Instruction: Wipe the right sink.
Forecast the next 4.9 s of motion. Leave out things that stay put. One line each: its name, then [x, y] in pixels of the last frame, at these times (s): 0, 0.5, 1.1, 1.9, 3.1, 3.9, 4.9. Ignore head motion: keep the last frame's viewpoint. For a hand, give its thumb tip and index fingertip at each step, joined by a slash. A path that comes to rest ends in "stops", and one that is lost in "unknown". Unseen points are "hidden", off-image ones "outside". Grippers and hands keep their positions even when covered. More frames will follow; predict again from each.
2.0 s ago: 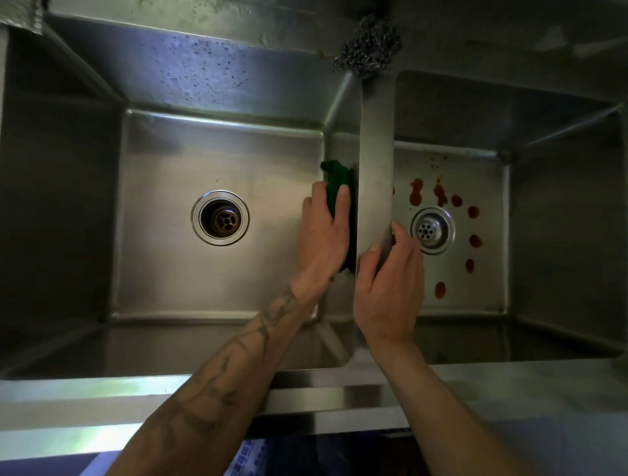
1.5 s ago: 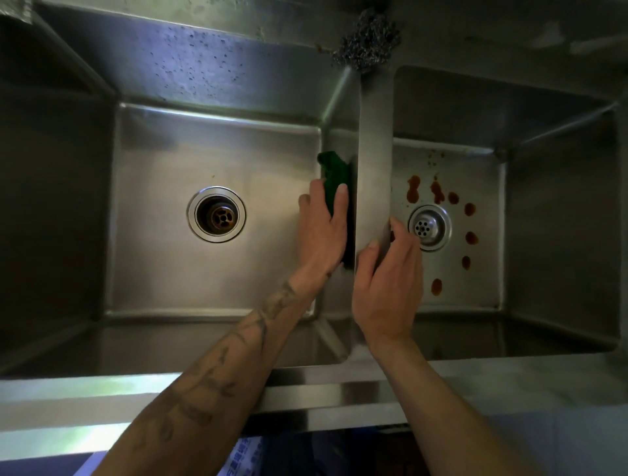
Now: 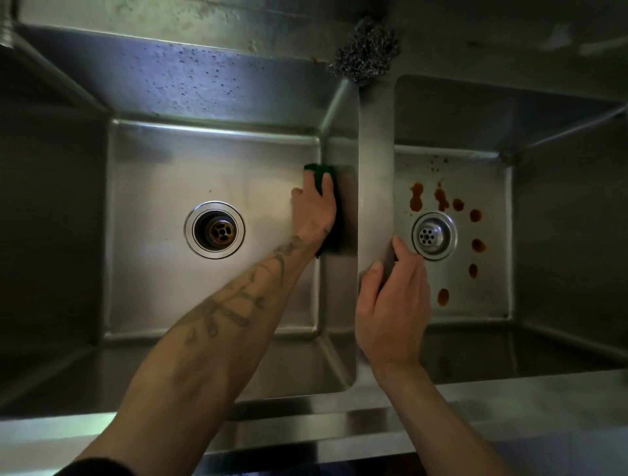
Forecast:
dark green cloth: [322, 183] [340, 122] [327, 111] [322, 114] [335, 313] [474, 217] [417, 180]
left hand: [327, 173]/[318, 173] [340, 133]/[341, 142] [335, 111]/[332, 117] [332, 124]/[324, 124] [338, 278]/[338, 282] [469, 192]/[439, 180] [393, 190]/[376, 156]
right hand: [379, 260]/[395, 238] [378, 261]/[392, 242] [378, 261]/[394, 241] [378, 260]/[393, 240] [380, 260]/[391, 242] [466, 226]/[492, 189] [411, 180]/[422, 168]

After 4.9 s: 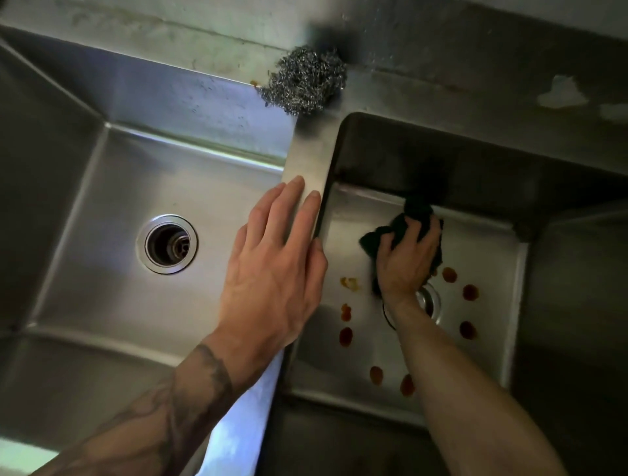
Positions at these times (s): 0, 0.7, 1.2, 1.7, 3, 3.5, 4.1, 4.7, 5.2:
dark green cloth: [400, 236] [357, 233] [379, 231] [370, 234] [352, 238] [346, 271] [373, 257] [342, 270] [338, 318]
left hand: [313, 239]/[304, 196] [312, 238]/[305, 197] [310, 237]/[304, 196] [314, 238]/[307, 196] [310, 239]/[306, 199] [309, 238]/[305, 198] [312, 237]/[306, 197] [309, 235]/[306, 198] [302, 311]/[292, 257]
right hand: [393, 234]/[409, 223] [345, 233]/[355, 204] [365, 226]/[383, 203] [354, 228]/[372, 205] [330, 243]/[346, 213] [327, 284]/[331, 247] [357, 260]/[366, 229] [325, 282]/[338, 248] [321, 334]/[319, 295]

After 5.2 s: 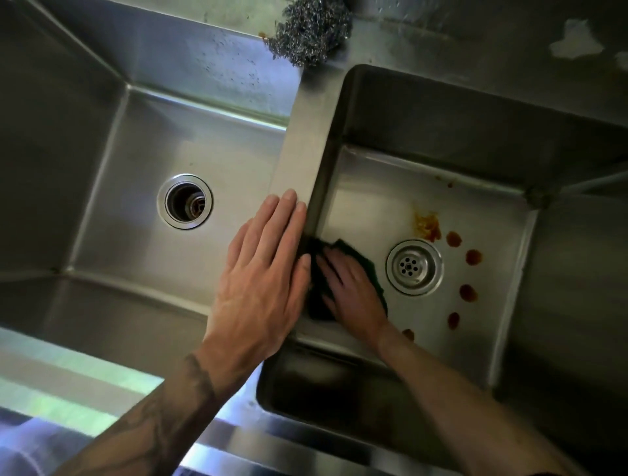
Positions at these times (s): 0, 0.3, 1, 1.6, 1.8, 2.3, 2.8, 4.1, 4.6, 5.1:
dark green cloth: [341, 275] [354, 228] [345, 306] [359, 270] [348, 318] [343, 313] [361, 270] [378, 283] [382, 292] [385, 303]
right hand: [325, 289]/[324, 253] [337, 233]/[351, 205] [331, 322]/[316, 293] [349, 282]/[346, 250] [339, 345]/[321, 312] [334, 339]/[318, 305] [351, 283]/[351, 248] [367, 299]/[367, 263] [371, 310]/[371, 274] [376, 323]/[375, 286]

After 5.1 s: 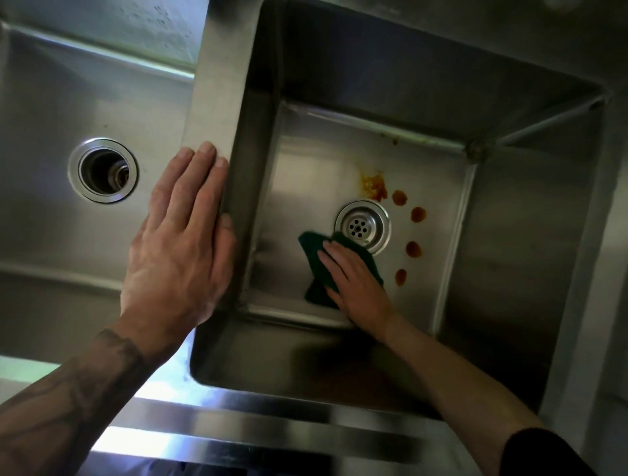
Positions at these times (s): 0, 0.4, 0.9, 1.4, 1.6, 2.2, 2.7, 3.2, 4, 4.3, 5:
dark green cloth: [336, 267] [335, 262] [347, 283] [360, 294] [352, 271] [385, 275] [416, 259] [416, 269] [418, 266] [427, 235] [406, 253]
right hand: [328, 287]/[325, 250] [324, 284]/[323, 246] [341, 307]/[333, 267] [359, 321]/[343, 283] [341, 297]/[341, 256] [375, 295]/[379, 256] [405, 255]/[432, 236] [403, 271]/[428, 248] [407, 268]/[432, 246] [416, 230]/[442, 216] [394, 256]/[411, 227]

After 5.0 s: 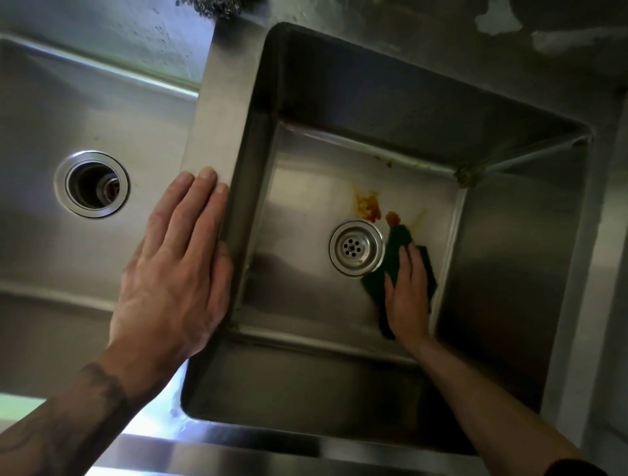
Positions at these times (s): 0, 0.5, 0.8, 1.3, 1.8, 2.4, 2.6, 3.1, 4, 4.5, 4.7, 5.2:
dark green cloth: [398, 273] [419, 240] [403, 263] [422, 236] [402, 218] [425, 210] [387, 203] [387, 205] [385, 186] [408, 208] [349, 205] [373, 197]
right hand: [387, 275]/[404, 247] [410, 235]/[429, 219] [393, 265]/[406, 239] [415, 232]/[432, 217] [393, 213]/[411, 196] [418, 208]/[432, 188] [376, 200]/[392, 181] [376, 206]/[383, 180] [374, 180]/[384, 156] [401, 201]/[417, 186] [334, 213]/[336, 184] [362, 198]/[370, 173]

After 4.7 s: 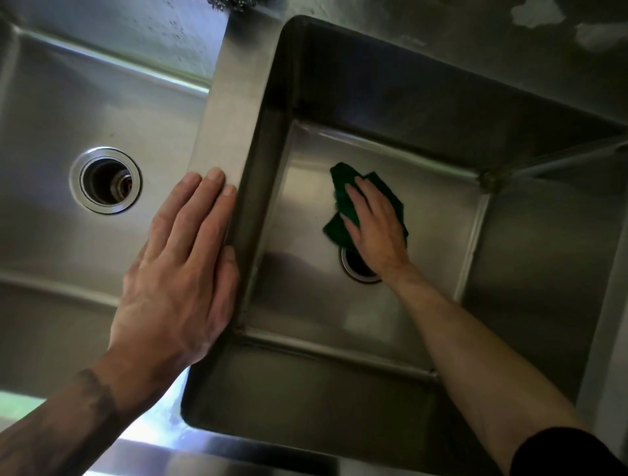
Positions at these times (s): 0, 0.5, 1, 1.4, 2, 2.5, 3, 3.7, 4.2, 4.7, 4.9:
dark green cloth: [363, 208] [389, 201] [383, 192] [392, 207] [353, 271] [356, 276] [367, 256] [351, 269] [363, 229] [346, 177] [313, 170]
right hand: [347, 216]/[350, 186] [377, 201]/[386, 175] [369, 192]/[378, 164] [378, 199]/[397, 180] [356, 254]/[362, 241] [366, 245]/[367, 237] [349, 255]/[365, 240] [363, 236]/[364, 230] [342, 232]/[363, 213] [340, 170]/[366, 157] [309, 167]/[329, 152]

